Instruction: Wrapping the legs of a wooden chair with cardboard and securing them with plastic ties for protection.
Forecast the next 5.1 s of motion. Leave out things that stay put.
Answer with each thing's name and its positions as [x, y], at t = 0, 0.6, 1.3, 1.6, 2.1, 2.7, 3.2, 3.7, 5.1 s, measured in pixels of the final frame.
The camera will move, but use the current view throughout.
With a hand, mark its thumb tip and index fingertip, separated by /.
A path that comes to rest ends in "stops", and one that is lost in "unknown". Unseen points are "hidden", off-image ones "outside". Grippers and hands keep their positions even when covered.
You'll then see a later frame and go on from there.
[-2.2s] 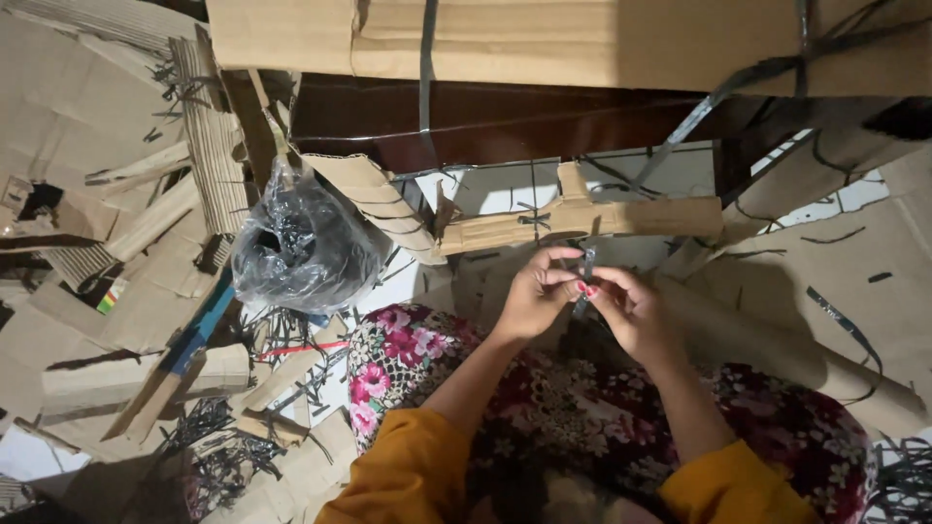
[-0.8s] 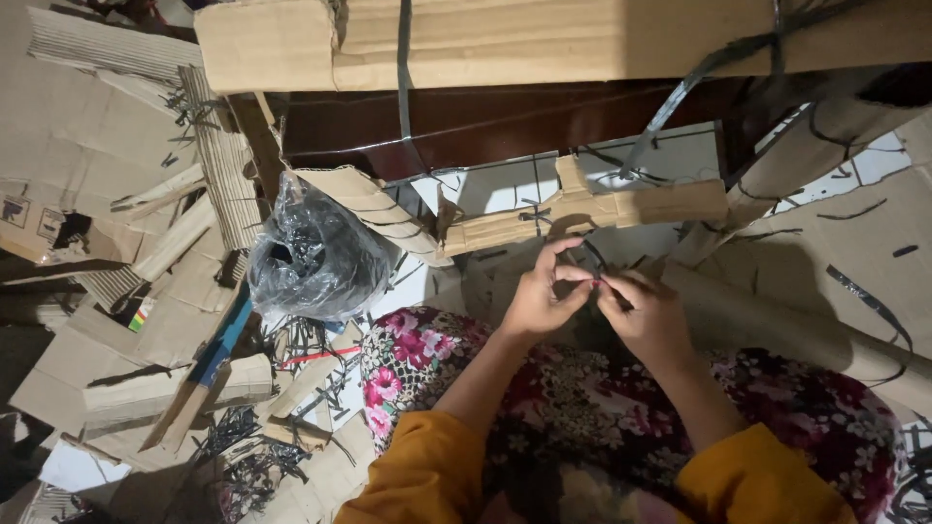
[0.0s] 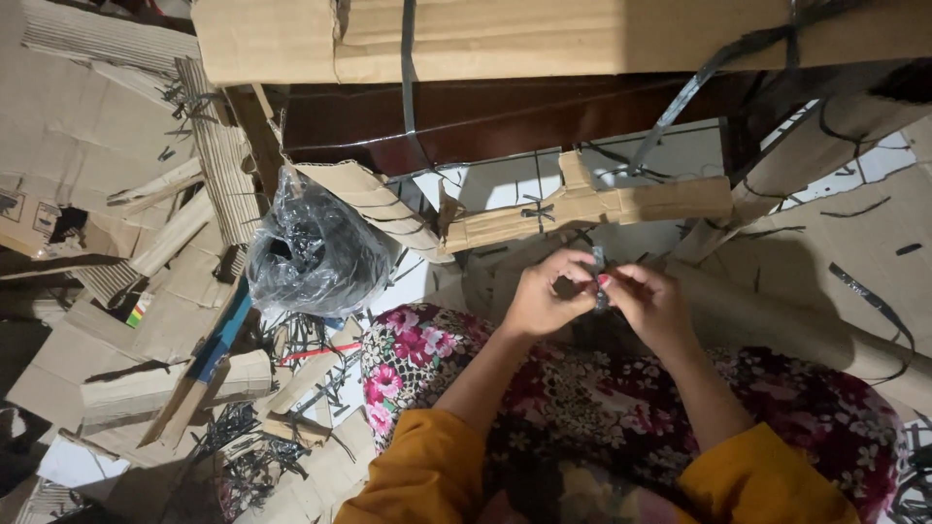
black plastic tie strip: [600, 278] [603, 278] [603, 280] [603, 279] [606, 285] [605, 276] [625, 265] [634, 303] [631, 259]
left hand: [596, 295]/[599, 262] [596, 287]/[597, 272] [599, 281]/[598, 272] [601, 285]/[597, 273] [600, 288]/[605, 275] [602, 285]/[601, 273] [571, 257]/[575, 252] [572, 291]/[569, 289] [640, 323]/[652, 330]
right hand: [609, 287]/[608, 275] [612, 277]/[612, 277] [607, 278]/[613, 270] [609, 278]/[617, 269] [620, 285]/[618, 271] [611, 283]/[613, 275] [633, 256]/[631, 264] [623, 313]/[631, 316] [636, 220]/[614, 226]

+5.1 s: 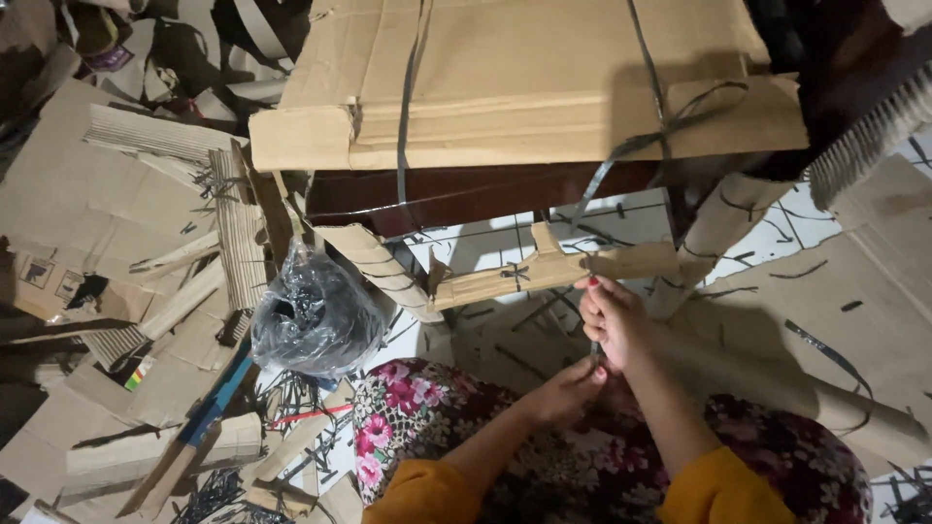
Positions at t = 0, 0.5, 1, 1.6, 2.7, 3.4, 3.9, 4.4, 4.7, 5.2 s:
black plastic tie strip: [594, 313] [583, 259] [577, 275] [576, 277] [561, 279] [562, 293] [567, 301] [566, 281] stops
left hand: [605, 371]/[617, 379] [575, 371]/[565, 365] [558, 347]/[551, 338] [555, 331]/[545, 324] [546, 306]/[551, 304] [557, 299]/[564, 299] [567, 319]/[568, 320] [556, 290]/[569, 296] [568, 291]/[571, 273] [563, 280]/[548, 239]
right hand: [595, 279]/[578, 284] [581, 250]/[592, 244] [567, 259]/[565, 256] [576, 270]/[573, 261] [567, 264]/[569, 258] [567, 265]/[551, 239] [577, 285]/[557, 276] [578, 289]/[574, 281] [582, 285]/[579, 291] [590, 282]/[585, 290]

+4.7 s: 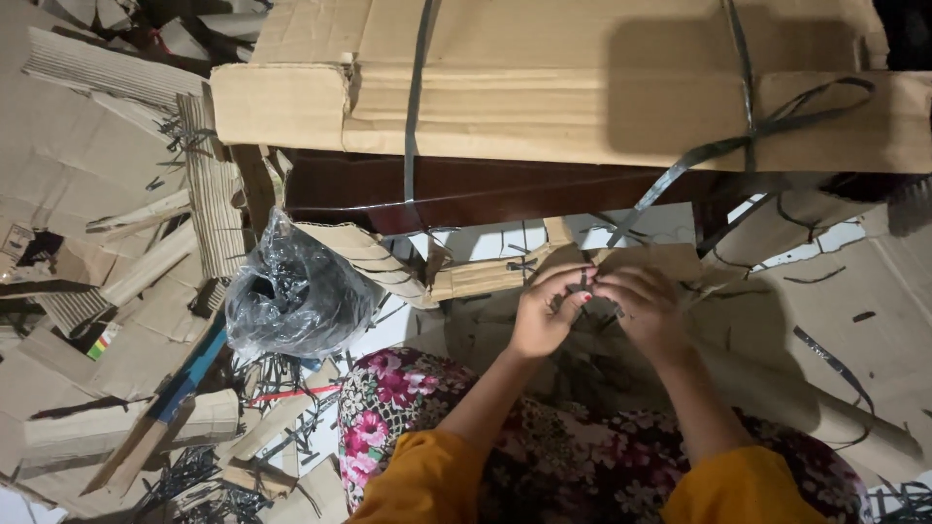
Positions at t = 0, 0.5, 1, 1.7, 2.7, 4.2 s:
black plastic tie strip: [587, 282] [586, 276] [589, 278] [585, 271] [593, 270] [598, 257]
left hand: [588, 291]/[595, 273] [584, 279]/[570, 232] [584, 283]/[565, 235] [582, 300]/[554, 236] [587, 308]/[583, 318] [601, 252]/[590, 245]
right hand: [603, 283]/[598, 290] [611, 280]/[604, 288] [601, 287]/[598, 292] [594, 287]/[594, 282] [607, 237]/[599, 237] [602, 256]/[606, 253]

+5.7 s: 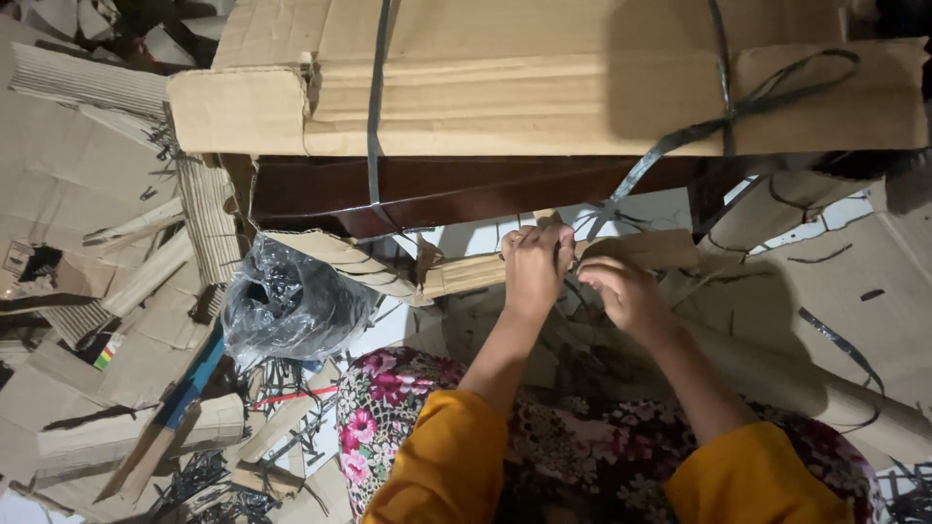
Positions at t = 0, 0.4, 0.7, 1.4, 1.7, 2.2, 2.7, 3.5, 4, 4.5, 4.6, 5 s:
left hand: [577, 238]/[565, 241] [587, 245]/[575, 243] [582, 253]/[572, 253] [579, 251]/[573, 250] [576, 254]/[575, 251] [564, 239]/[561, 236] [552, 392]/[551, 382] [551, 390]/[546, 394] [564, 332]/[555, 338] [569, 344]/[569, 316] [567, 342]/[567, 312] [563, 320]/[564, 289]
right hand: [594, 273]/[576, 272] [597, 242]/[596, 239] [590, 252]/[587, 250] [589, 257]/[588, 253] [590, 261]/[588, 252] [594, 282]/[584, 276] [631, 337]/[623, 333] [598, 348]/[611, 351] [580, 340]/[582, 335] [570, 363]/[577, 353] [571, 363]/[577, 352] [577, 346]/[582, 335]

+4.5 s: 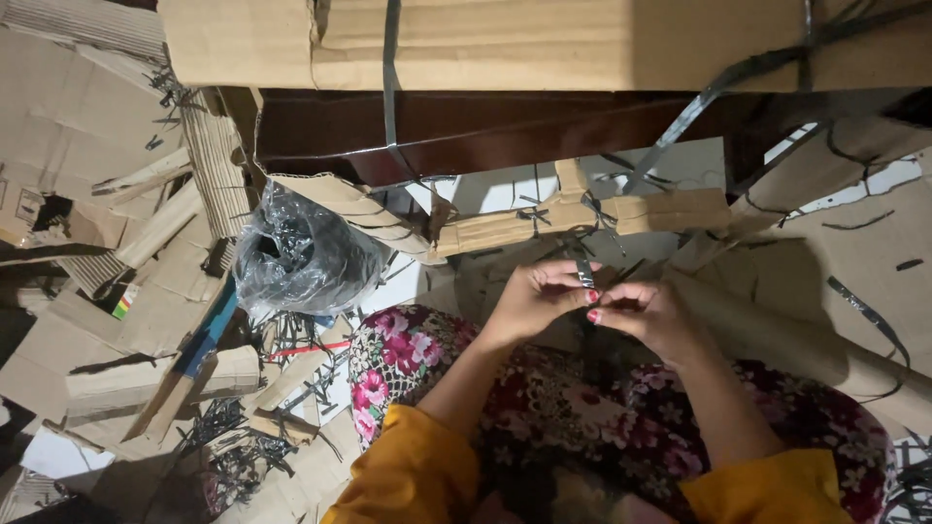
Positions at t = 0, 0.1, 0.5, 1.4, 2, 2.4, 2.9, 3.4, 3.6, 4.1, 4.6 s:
black plastic tie strip: [587, 279] [585, 276] [588, 268] [592, 263] [609, 252] [608, 259] [607, 254] [609, 273] [637, 256] [708, 254] [639, 248]
left hand: [596, 298]/[597, 269] [594, 296]/[595, 264] [592, 273]/[594, 239] [599, 274]/[598, 243] [597, 277]/[597, 246] [604, 281]/[599, 238] [599, 286]/[592, 243] [594, 278]/[580, 237] [577, 266]/[576, 232] [583, 332]/[580, 322] [619, 302]/[622, 277]
right hand: [594, 318]/[601, 308] [595, 318]/[601, 308] [602, 301]/[607, 290] [607, 288]/[604, 284] [606, 289]/[614, 276] [617, 284]/[607, 279] [613, 287]/[619, 273] [618, 278]/[620, 271] [630, 272]/[626, 269] [728, 246]/[724, 236] [641, 262]/[642, 254]

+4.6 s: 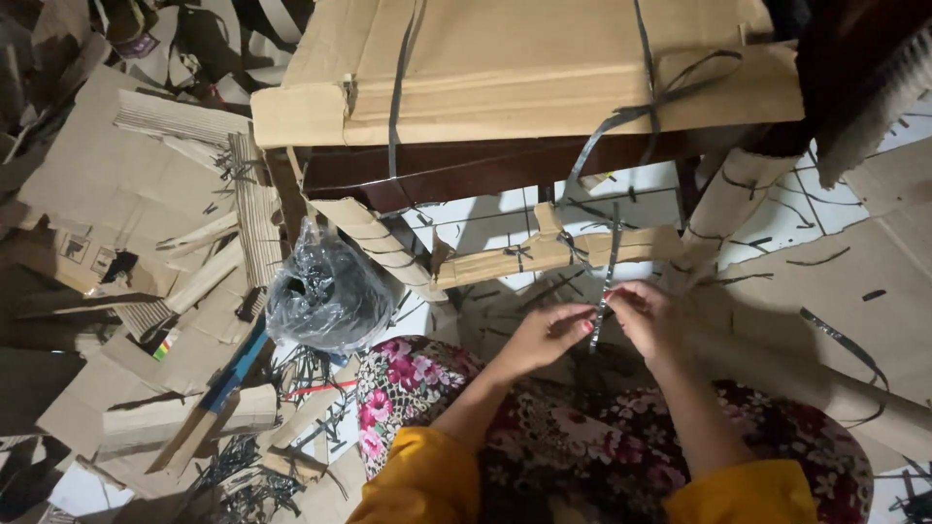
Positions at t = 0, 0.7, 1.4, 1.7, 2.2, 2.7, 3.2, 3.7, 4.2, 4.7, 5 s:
black plastic tie strip: [606, 284] [643, 263] [641, 242] [646, 245] [648, 253] [646, 272] [636, 270] [635, 283] [643, 274] [665, 258] [655, 253]
left hand: [588, 329]/[592, 309] [619, 297]/[625, 283] [609, 320]/[613, 314] [611, 318]/[617, 312] [635, 334]/[640, 321] [611, 398]/[607, 400] [611, 362]/[617, 347] [638, 291]/[640, 286] [647, 294]/[644, 295] [660, 263]/[665, 260] [665, 261]/[674, 255]
right hand: [610, 296]/[612, 291] [656, 252]/[661, 248] [644, 246]/[651, 229] [643, 246]/[649, 228] [647, 246]/[640, 229] [644, 260]/[637, 232] [626, 287]/[638, 241] [614, 238]/[626, 240] [664, 259]/[655, 244] [680, 266]/[673, 260] [667, 261]/[657, 248]

